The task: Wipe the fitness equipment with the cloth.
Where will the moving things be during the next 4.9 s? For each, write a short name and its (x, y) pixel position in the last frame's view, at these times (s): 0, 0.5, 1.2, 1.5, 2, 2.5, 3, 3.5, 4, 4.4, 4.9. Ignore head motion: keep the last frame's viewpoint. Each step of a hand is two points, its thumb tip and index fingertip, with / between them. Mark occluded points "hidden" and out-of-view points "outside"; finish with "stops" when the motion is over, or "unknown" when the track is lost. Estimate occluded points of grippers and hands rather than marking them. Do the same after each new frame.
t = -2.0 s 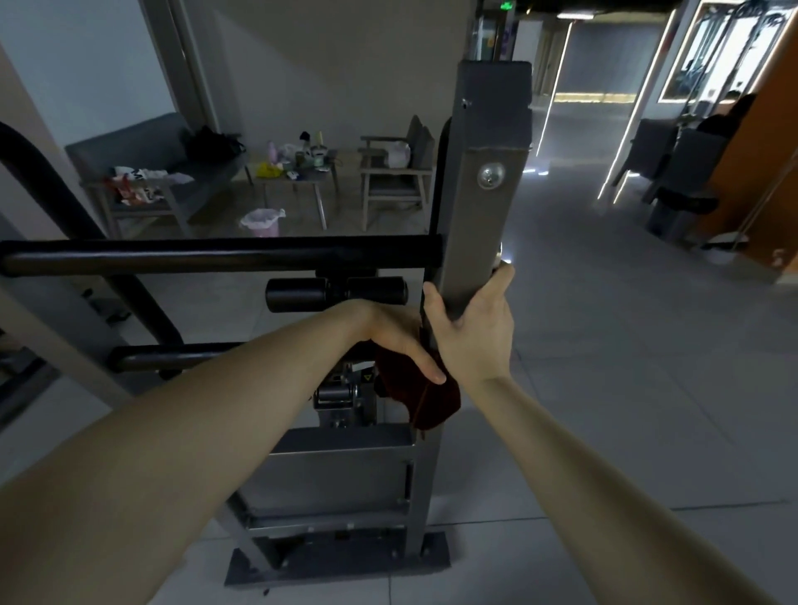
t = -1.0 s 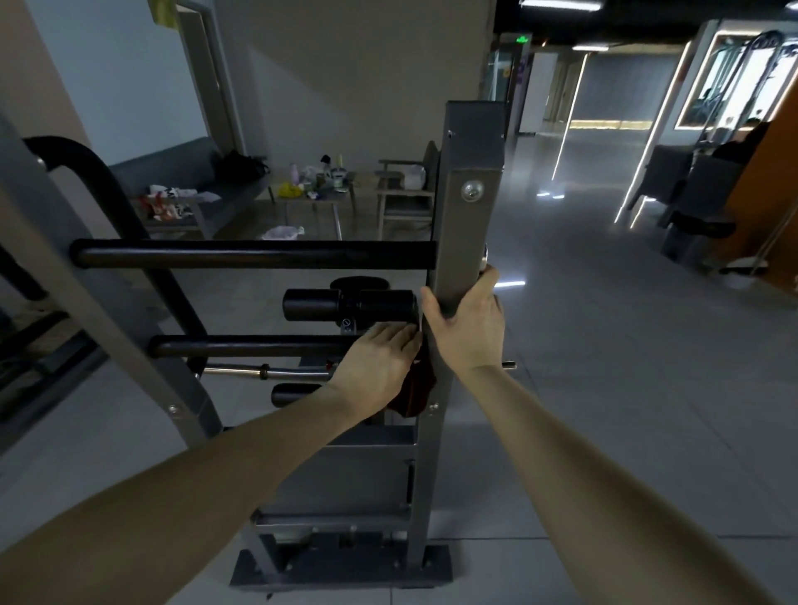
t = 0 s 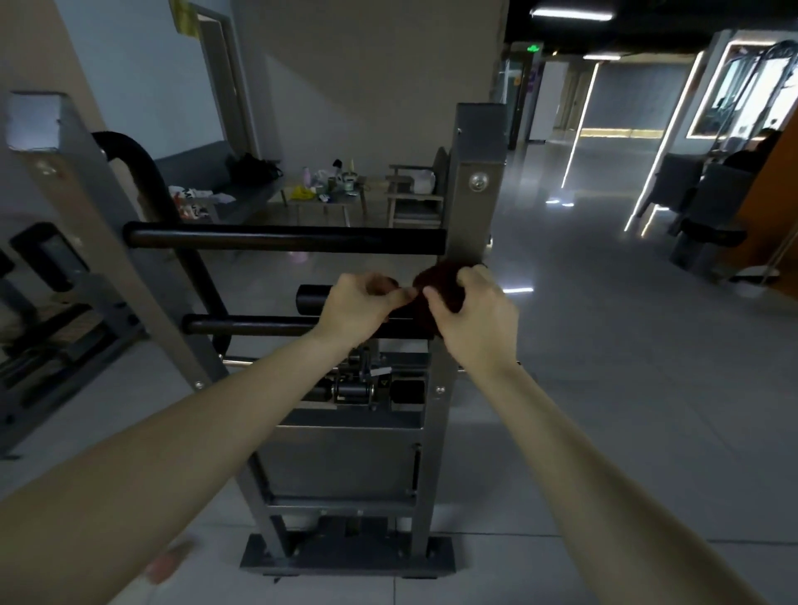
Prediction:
dark red cloth: (436, 291) (372, 307) (188, 302) (135, 336) (43, 313) (35, 273) (58, 198) (101, 175) (149, 178) (109, 175) (116, 174)
left hand: (413, 289)/(400, 296) (214, 335)/(213, 343) (137, 313)/(132, 307) (89, 336)/(117, 344) (33, 291)/(47, 304) (46, 231)/(52, 251) (77, 131)/(87, 140) (109, 148)/(92, 126) (140, 135)/(167, 165) (97, 141)/(122, 131) (100, 173)/(130, 170)
right hand: (432, 289)/(452, 291) (381, 317)/(379, 307) (180, 310)/(189, 293) (154, 313)/(171, 307) (44, 293)/(68, 299) (72, 250)/(69, 254) (51, 184)/(52, 188) (75, 68)/(94, 99) (96, 81)/(107, 108) (72, 81)/(94, 116) (84, 88)/(94, 117)

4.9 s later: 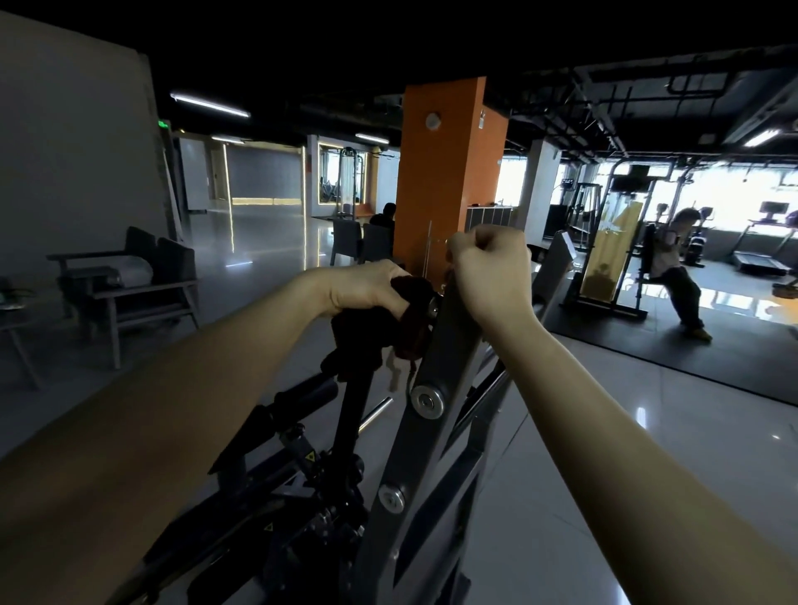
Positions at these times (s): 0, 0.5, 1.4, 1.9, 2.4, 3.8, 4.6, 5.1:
dark red cloth: (387, 328) (402, 302) (386, 346) (394, 339) (352, 378) (370, 349) (357, 358) (304, 411)
left hand: (418, 329)/(419, 316) (381, 270)/(389, 277) (412, 334)/(424, 308) (402, 274)/(414, 289) (364, 341)/(368, 324) (373, 365)/(352, 324) (378, 388)/(360, 360) (346, 421)/(317, 427)
right hand: (458, 245)/(468, 270) (459, 244)/(469, 269) (478, 239)/(459, 285) unknown

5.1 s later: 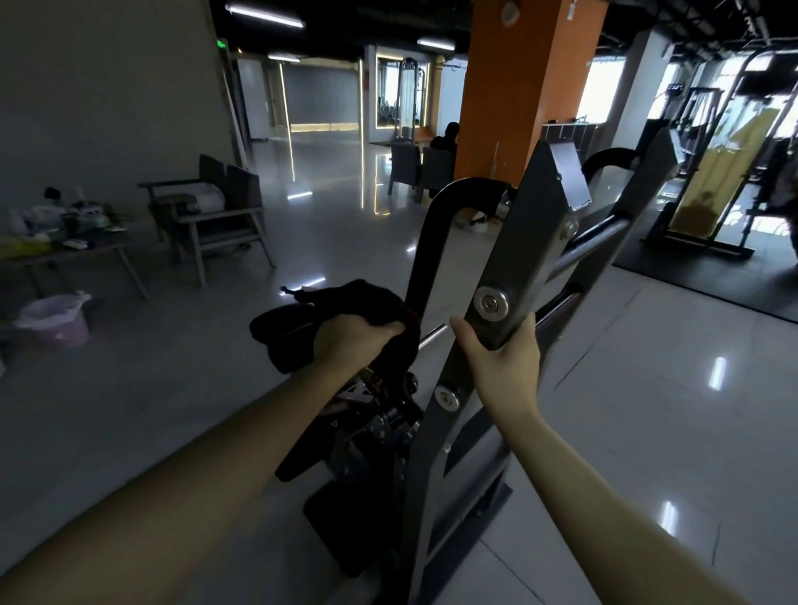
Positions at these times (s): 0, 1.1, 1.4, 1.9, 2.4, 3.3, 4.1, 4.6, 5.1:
dark red cloth: (364, 314) (419, 334) (392, 394) (413, 363) (410, 376) (403, 395) (407, 409) (401, 435) (412, 427)
left hand: (404, 326)/(376, 331) (414, 337)/(408, 316) (375, 406)/(375, 406) (412, 350)/(412, 354) (401, 366)/(398, 370) (413, 391)/(407, 398) (416, 396)/(414, 413) (415, 401)/(400, 423) (424, 400)/(426, 419)

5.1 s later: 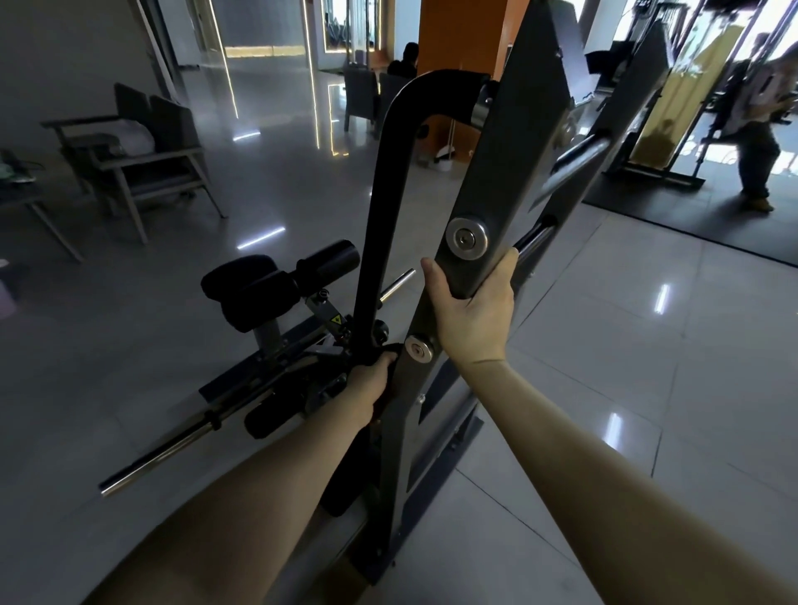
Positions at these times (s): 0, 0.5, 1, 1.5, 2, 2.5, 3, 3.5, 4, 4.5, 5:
dark red cloth: (384, 380) (379, 345) (387, 347) (370, 415) (383, 342) (379, 392) (481, 529) (375, 508) outside outside outside
left hand: (395, 353)/(398, 371) (384, 359)/(370, 359) (388, 376)/(385, 362) (377, 385)/(361, 377) (380, 374)/(395, 367) (381, 394)/(386, 386) (455, 465)/(442, 454) (352, 476)/(375, 485) outside outside outside
right hand: (424, 259)/(473, 255) (424, 261)/(474, 258) (423, 258)/(474, 258) (423, 262)/(471, 261) (424, 262)/(474, 254) (424, 262)/(474, 250) (423, 292)/(464, 286) (400, 453)/(388, 468) (411, 568)/(388, 576) (328, 603)/outside outside

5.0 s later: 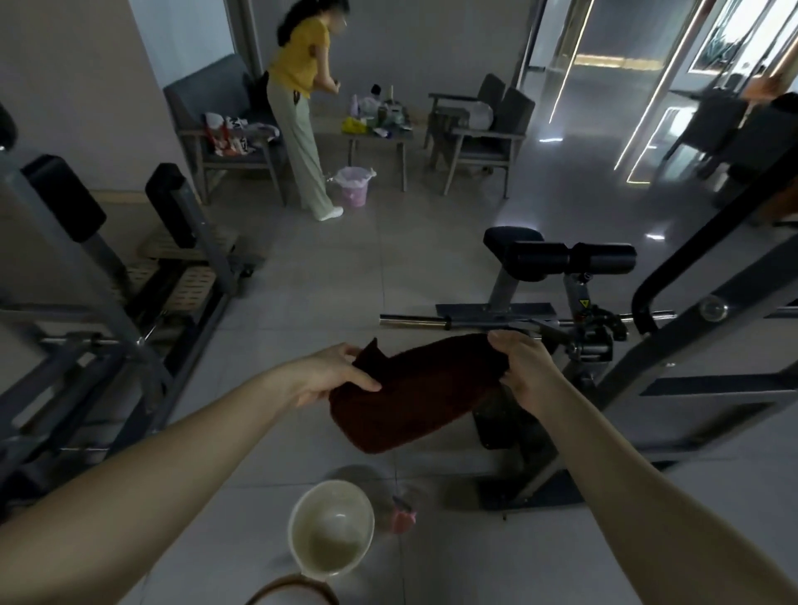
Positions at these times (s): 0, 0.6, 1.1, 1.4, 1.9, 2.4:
dark red cloth: (418, 390) (361, 386) (349, 399) (333, 437) (335, 456) (327, 486)
left hand: (383, 387)/(373, 361) (296, 350)/(306, 352) (306, 385)/(296, 384) (294, 404)/(282, 420) (303, 448)/(322, 444) (302, 481)/(306, 481)
right hand: (489, 339)/(482, 339) (459, 365)/(442, 359) (411, 392)/(420, 394) (372, 425)/(380, 434) (324, 451)/(326, 440) (352, 457)/(346, 464)

